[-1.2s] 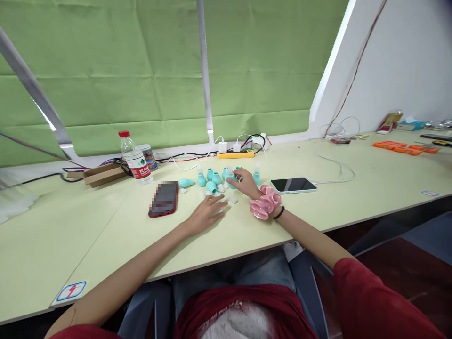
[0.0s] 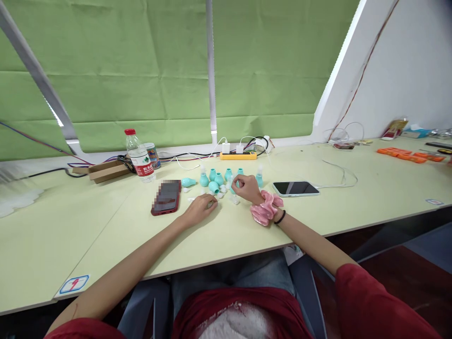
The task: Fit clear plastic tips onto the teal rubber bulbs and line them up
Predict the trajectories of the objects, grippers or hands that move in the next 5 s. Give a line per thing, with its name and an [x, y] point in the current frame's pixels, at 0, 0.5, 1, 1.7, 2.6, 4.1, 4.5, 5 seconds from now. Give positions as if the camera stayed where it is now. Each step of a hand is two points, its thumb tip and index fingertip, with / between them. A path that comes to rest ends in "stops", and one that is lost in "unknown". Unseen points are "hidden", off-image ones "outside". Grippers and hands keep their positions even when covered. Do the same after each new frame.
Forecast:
teal rubber bulb: [235, 186] [233, 181] [233, 182] [233, 190] [228, 197] [236, 181] stops
clear plastic tip: hidden hidden hidden [227, 186] [220, 191] [235, 172] stops
left hand: [216, 204]/[219, 204] [218, 203]/[220, 198] [223, 204]/[225, 199] [218, 198]/[218, 194] [216, 193]/[215, 191] [215, 203]/[217, 193] [212, 202]/[216, 195] [210, 196]/[213, 190]
right hand: [234, 185]/[234, 187] [222, 200]/[220, 193] [231, 183]/[235, 182] [226, 191]/[227, 192] [226, 199]/[225, 196] [232, 172]/[238, 177] [234, 176]/[238, 168] [220, 205]/[218, 198]

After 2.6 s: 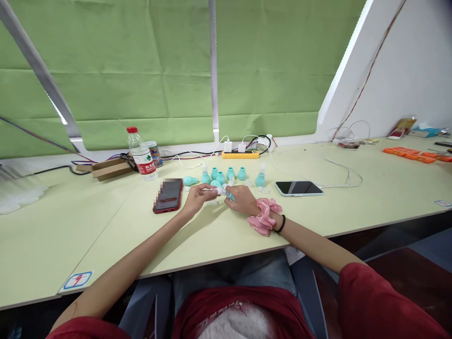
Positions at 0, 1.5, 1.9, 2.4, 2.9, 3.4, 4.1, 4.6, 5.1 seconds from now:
teal rubber bulb: [230, 196] [238, 180] stops
clear plastic tip: [222, 190] [237, 171] stops
left hand: [218, 191]/[217, 190] [217, 202]/[219, 191] [214, 201]/[217, 194] [212, 195]/[214, 189] [192, 188]/[197, 184] [193, 190]/[197, 189] [194, 192]/[198, 193] [194, 195]/[200, 193] [215, 196]/[214, 189]
right hand: [228, 198]/[227, 195] [234, 171]/[239, 176] [236, 175]/[240, 166] [222, 204]/[219, 197] [222, 196]/[221, 187] [223, 194]/[222, 186] [220, 196]/[219, 190] [231, 181]/[228, 180] [229, 183]/[227, 186]

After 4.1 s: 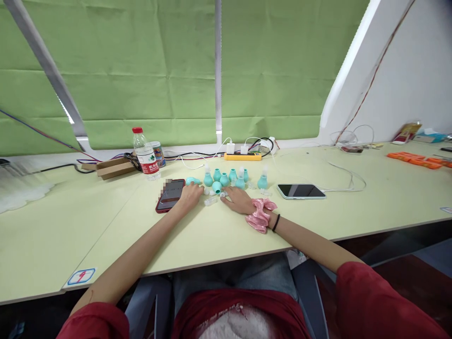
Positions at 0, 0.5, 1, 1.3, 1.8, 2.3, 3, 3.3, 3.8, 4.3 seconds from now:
left hand: [196, 193]/[201, 193] [197, 195]/[203, 193] [218, 197]/[217, 190] [219, 197]/[218, 192] [215, 180]/[218, 178] [214, 177]/[215, 180] [186, 209]/[193, 200] [187, 202]/[194, 204] [209, 202]/[216, 193] [220, 200]/[224, 196]
right hand: [222, 198]/[222, 191] [234, 183]/[231, 182] [231, 184]/[229, 187] [231, 185]/[227, 189] [234, 199]/[231, 202] [258, 204]/[255, 192] [250, 199]/[247, 192] [254, 206]/[248, 201] [252, 204]/[248, 190] [224, 204]/[222, 195]

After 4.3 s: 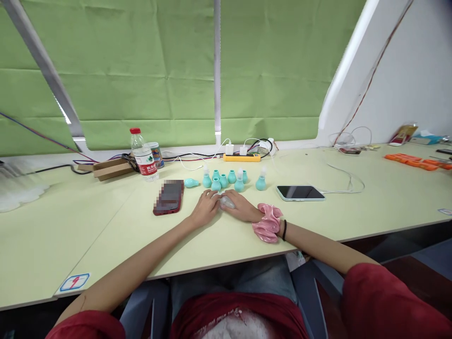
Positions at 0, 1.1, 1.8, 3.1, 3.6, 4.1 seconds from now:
right hand: [223, 206]/[221, 197] [225, 213]/[222, 208] [227, 206]/[224, 205] [226, 206]/[222, 205] stops

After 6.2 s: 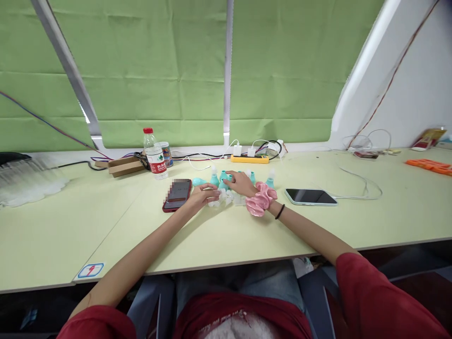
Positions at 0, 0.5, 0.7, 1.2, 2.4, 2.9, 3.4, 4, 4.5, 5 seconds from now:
teal rubber bulb: [225, 183] [225, 179] [235, 181] [237, 197] [237, 199] [237, 204] [242, 211] [245, 212] [243, 197] [245, 194]
clear plastic tip: [216, 193] [215, 191] [216, 192] [225, 196] [226, 197] [225, 202] [227, 205] [229, 206] [232, 184] [239, 183]
left hand: [220, 194]/[218, 190] [220, 192]/[221, 186] [217, 185]/[220, 186] [226, 198]/[229, 194] [231, 202]/[229, 194] [230, 208]/[227, 201] [231, 212]/[229, 204] [233, 213]/[232, 206] [219, 188]/[221, 185] unknown
right hand: [224, 180]/[225, 174] [222, 182]/[223, 178] [233, 185]/[234, 179] [235, 200]/[231, 196] [235, 201]/[234, 200] [231, 208]/[231, 209] [228, 212]/[234, 214] [232, 213]/[234, 216] [235, 187]/[235, 197] [239, 193]/[241, 199]

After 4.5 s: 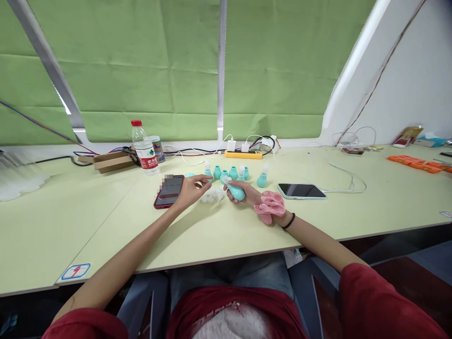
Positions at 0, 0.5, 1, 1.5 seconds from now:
clear plastic tip: [225, 180] [232, 178] [226, 186] [223, 189]
right hand: [228, 183]/[228, 193] [232, 189]/[235, 195] [229, 192]/[228, 197] [224, 192]/[229, 198]

